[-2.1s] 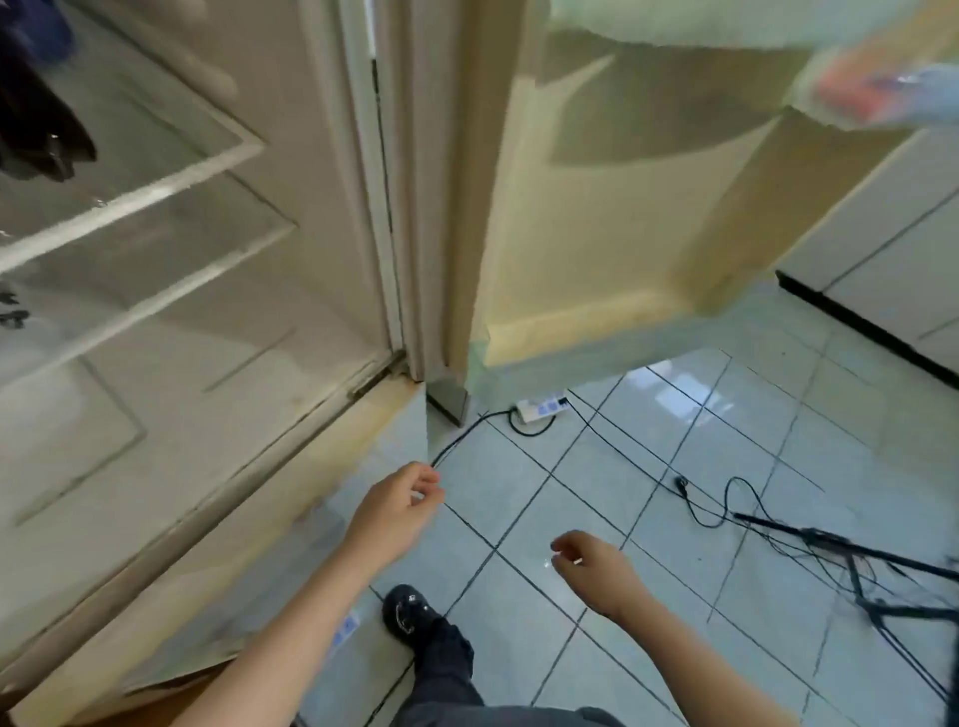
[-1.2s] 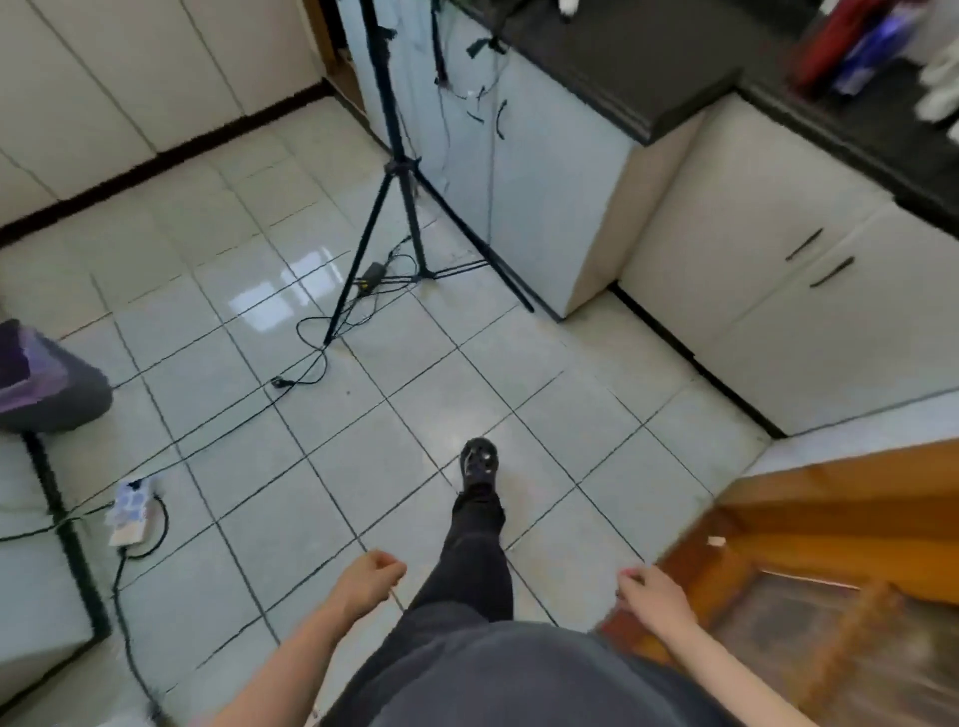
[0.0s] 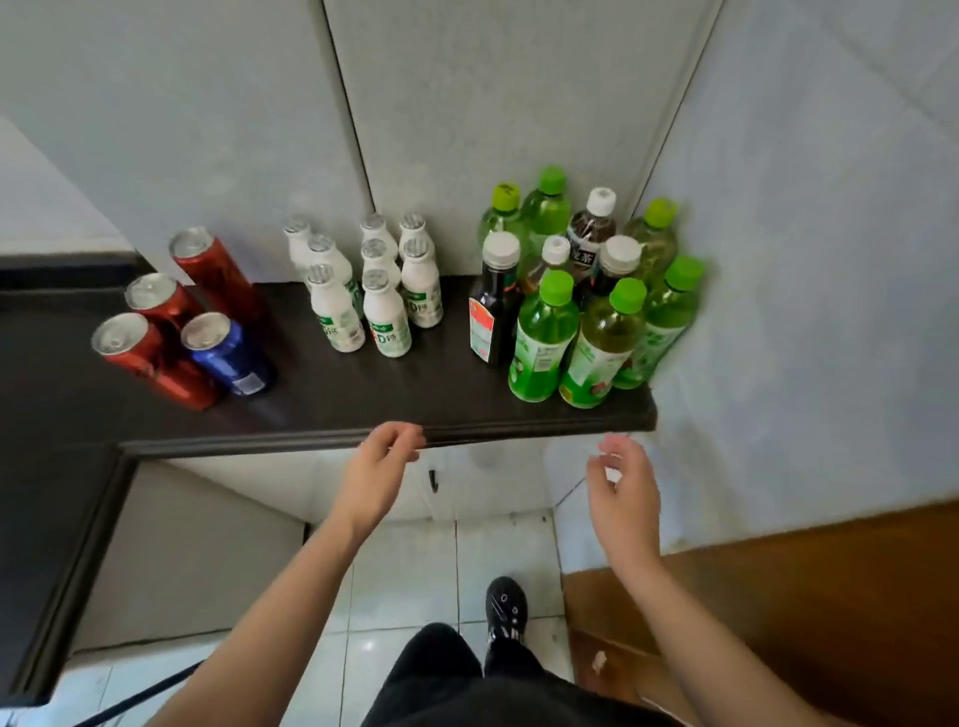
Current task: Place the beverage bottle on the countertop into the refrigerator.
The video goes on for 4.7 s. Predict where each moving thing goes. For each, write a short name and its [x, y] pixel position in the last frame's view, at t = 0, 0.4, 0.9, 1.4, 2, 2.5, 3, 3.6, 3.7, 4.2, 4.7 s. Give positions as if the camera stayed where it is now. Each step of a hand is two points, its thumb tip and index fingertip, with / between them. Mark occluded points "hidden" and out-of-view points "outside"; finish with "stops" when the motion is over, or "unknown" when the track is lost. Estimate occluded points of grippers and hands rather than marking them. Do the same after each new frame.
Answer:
bright green drink bottle with green cap: [542, 342] [542, 342] [551, 340] [520, 355] [269, 434] outside hidden hidden hidden hidden hidden
yellow-green tea bottle with green cap: [602, 348] [602, 348] [599, 349] [589, 353] [426, 366] [163, 655] hidden hidden hidden hidden hidden
left hand: [413, 428]/[424, 435] [486, 308]/[500, 301] [574, 301]/[572, 270] [518, 279]/[533, 282] [178, 331]/[201, 332] outside unknown
right hand: [594, 455]/[600, 433] [609, 316]/[646, 288] [620, 297]/[639, 285] [620, 295]/[620, 297] [408, 282]/[402, 278] [38, 605]/[42, 605] unknown

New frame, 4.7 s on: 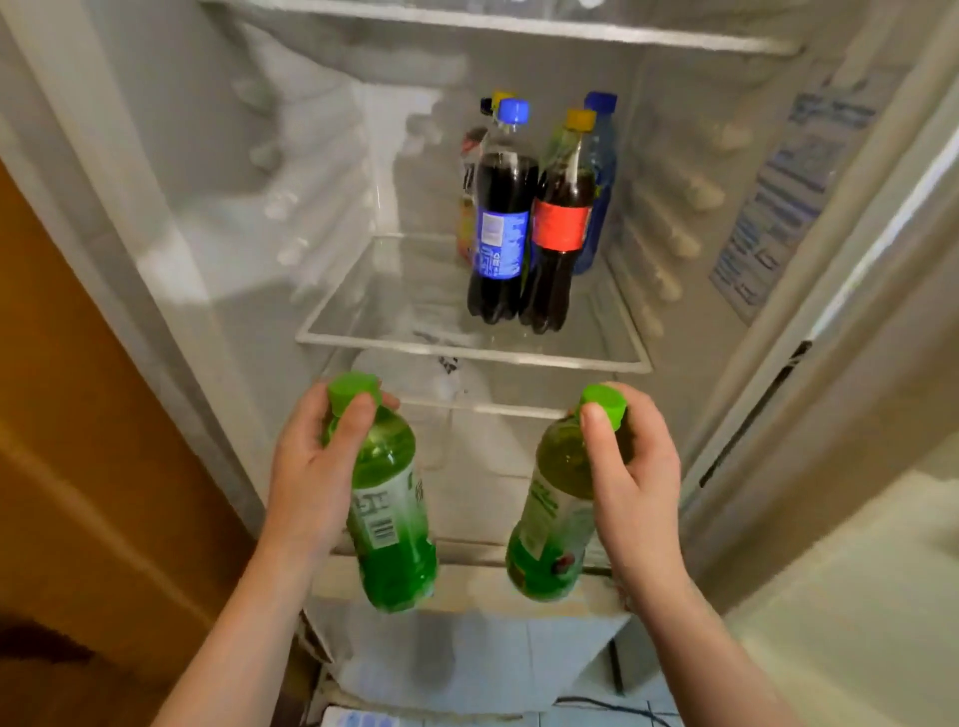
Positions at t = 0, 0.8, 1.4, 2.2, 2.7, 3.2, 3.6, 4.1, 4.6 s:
bright green drink bottle with green cap: [384, 502] [427, 224] [448, 233] [434, 232] hidden hidden hidden hidden hidden
yellow-green tea bottle with green cap: [560, 502] [579, 233] [597, 234] [597, 251] hidden hidden hidden hidden hidden
left hand: [365, 394]/[382, 387] [428, 129]/[436, 133] [434, 150]/[437, 155] [516, 410]/[526, 401] outside outside unknown
right hand: [586, 407]/[579, 401] [633, 161]/[638, 164] [645, 163]/[641, 163] [594, 464]/[611, 451] outside unknown

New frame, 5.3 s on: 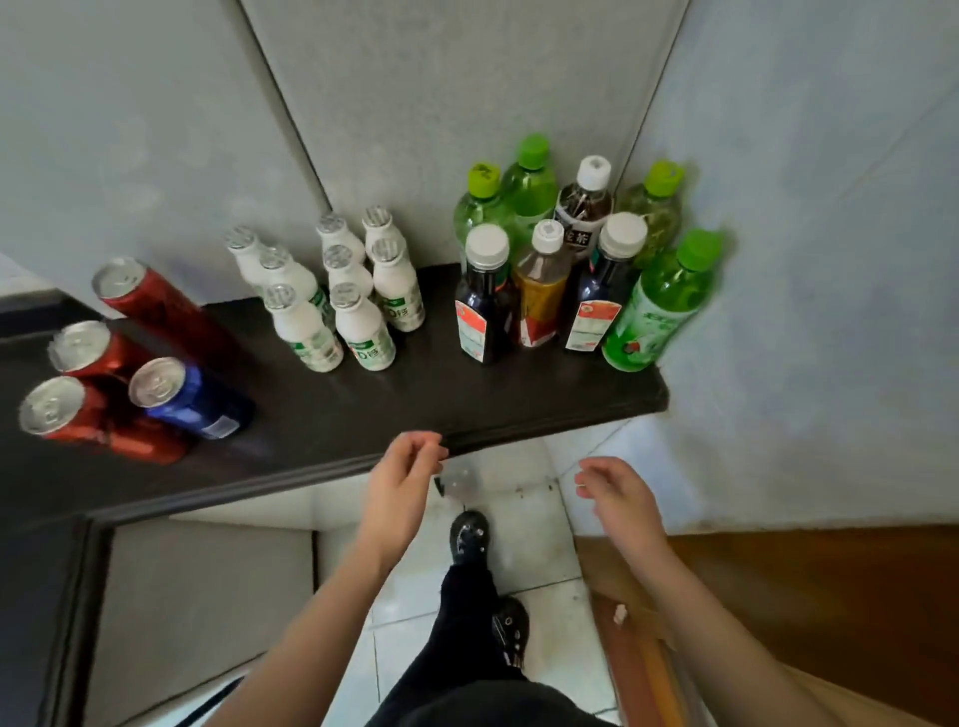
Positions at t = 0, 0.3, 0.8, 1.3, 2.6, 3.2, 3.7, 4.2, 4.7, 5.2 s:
dark bottle with white cap and orange label: [484, 300] [484, 300] [490, 290] [465, 317] outside hidden hidden hidden hidden hidden
dark bottle with white cap and orange label: [602, 289] [602, 289] [603, 293] [593, 317] outside outside hidden hidden hidden hidden
left hand: [432, 442]/[443, 445] [460, 277]/[461, 260] [518, 262]/[498, 213] [489, 282]/[469, 243] outside unknown
right hand: [581, 471]/[575, 467] [614, 334]/[606, 315] [599, 259]/[621, 212] [572, 296]/[608, 268] outside/[195, 709] unknown

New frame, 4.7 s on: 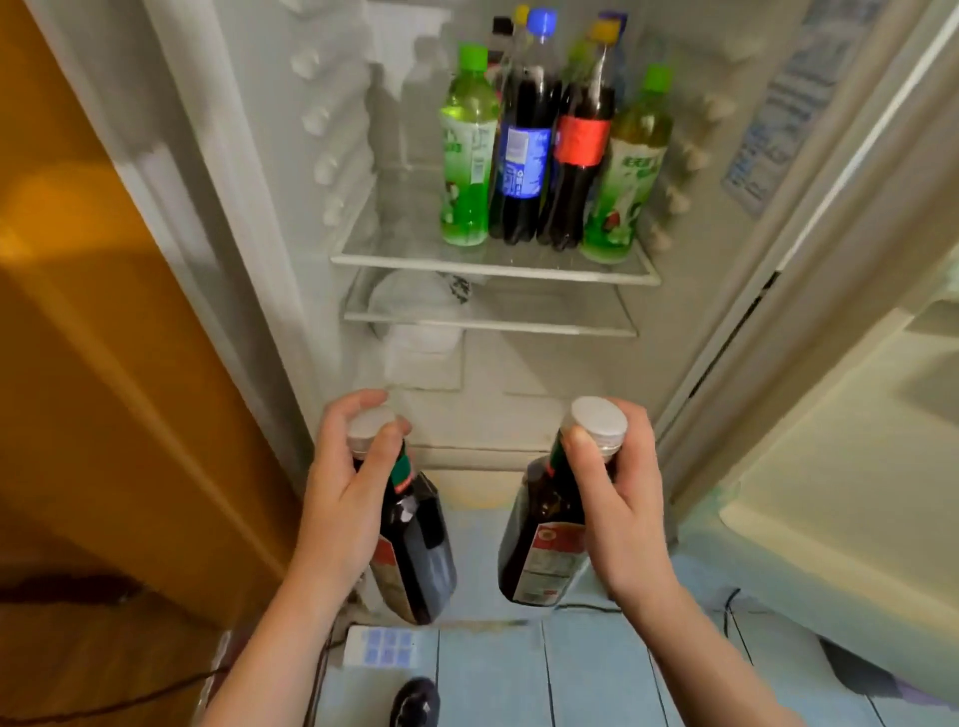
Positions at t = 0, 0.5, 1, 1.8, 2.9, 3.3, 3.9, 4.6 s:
dark bottle with white cap and orange label: [405, 532] [320, 188] [383, 145] [398, 146] [382, 112] [383, 117] hidden hidden
dark bottle with white cap and orange label: [551, 517] [410, 182] [450, 126] [475, 150] [430, 122] [429, 124] hidden hidden
left hand: [403, 420]/[397, 397] [338, 96]/[334, 70] [399, 56]/[387, 38] [427, 213]/[368, 138] [403, 190]/[384, 166] [448, 298]/[459, 293] [501, 635]/[496, 641] outside
right hand: [571, 433]/[576, 426] [460, 117]/[471, 119] [482, 64]/[495, 51] [473, 224]/[517, 147] [437, 208]/[460, 169] [524, 302]/[526, 284] outside outside

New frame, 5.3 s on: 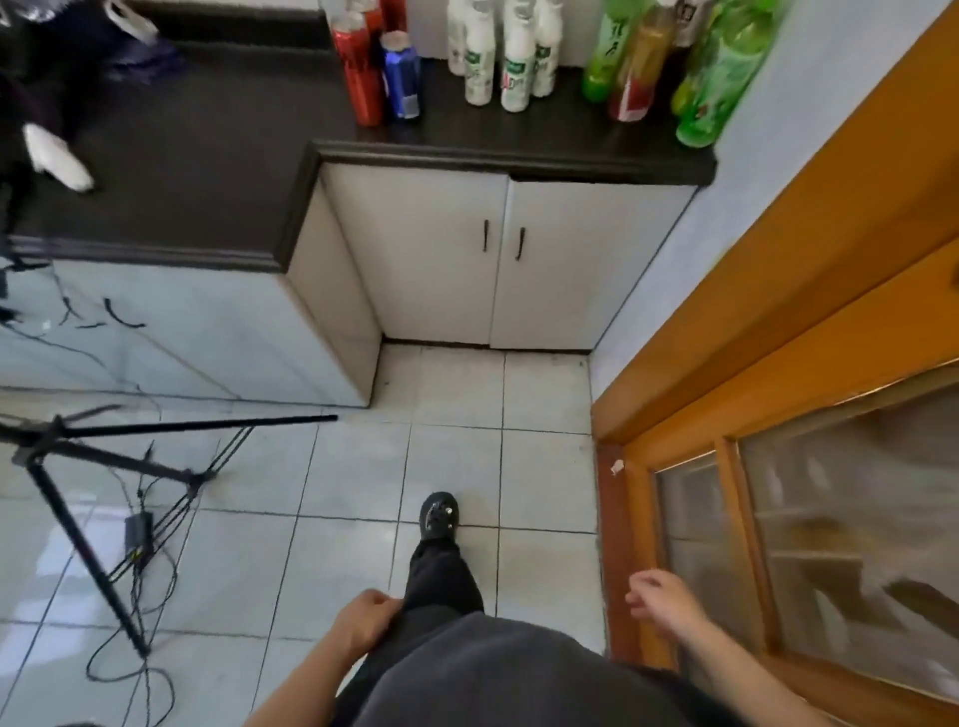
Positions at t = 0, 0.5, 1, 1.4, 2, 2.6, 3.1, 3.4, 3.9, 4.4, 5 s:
green tea bottle with lime cap and black characters: [607, 52] [607, 52] [607, 52] [607, 52] [618, 48] [592, 76] [510, 87] [450, 209] [368, 476] outside hidden
amber drink bottle with gold and red label: [641, 63] [641, 63] [641, 63] [641, 63] [639, 61] [642, 75] [584, 69] [510, 141] [379, 336] outside hidden
left hand: [394, 604]/[389, 625] [432, 319]/[434, 329] [523, 93]/[533, 98] outside outside outside outside [399, 67]/[415, 86] [213, 464]/[233, 453] unknown
right hand: [632, 582]/[627, 583] [596, 379]/[592, 379] [667, 89]/[669, 77] [666, 18]/[682, 8] outside/[668, 15] outside/[675, 9] outside [483, 26]/[475, 61] [264, 281]/[277, 313] outside unknown

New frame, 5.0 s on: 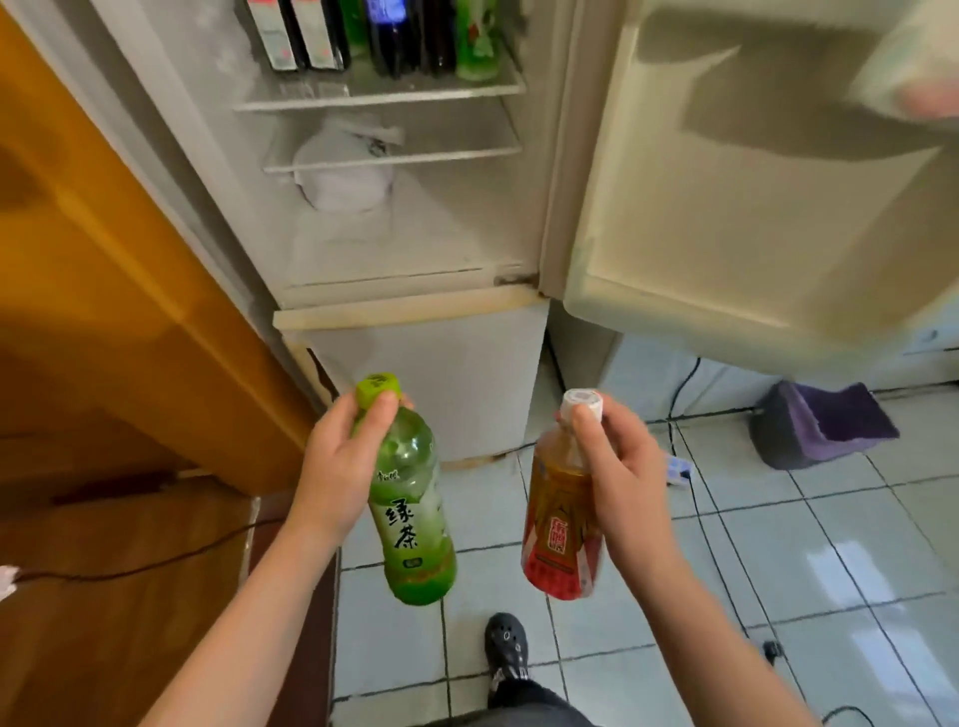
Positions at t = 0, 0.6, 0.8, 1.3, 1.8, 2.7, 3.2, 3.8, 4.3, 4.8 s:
green tea bottle with lime cap and black characters: [406, 499] [305, 200] [268, 83] outside outside hidden hidden hidden hidden hidden
amber drink bottle with gold and red label: [563, 505] [424, 184] [384, 94] outside [321, 19] hidden hidden hidden hidden hidden
left hand: [391, 393]/[413, 401] [260, 79]/[286, 95] outside outside outside [519, 219]/[521, 228] [564, 573]/[550, 575] outside outside unknown
right hand: [570, 408]/[553, 414] [416, 76]/[406, 88] outside outside outside [591, 339]/[600, 328] outside outside unknown

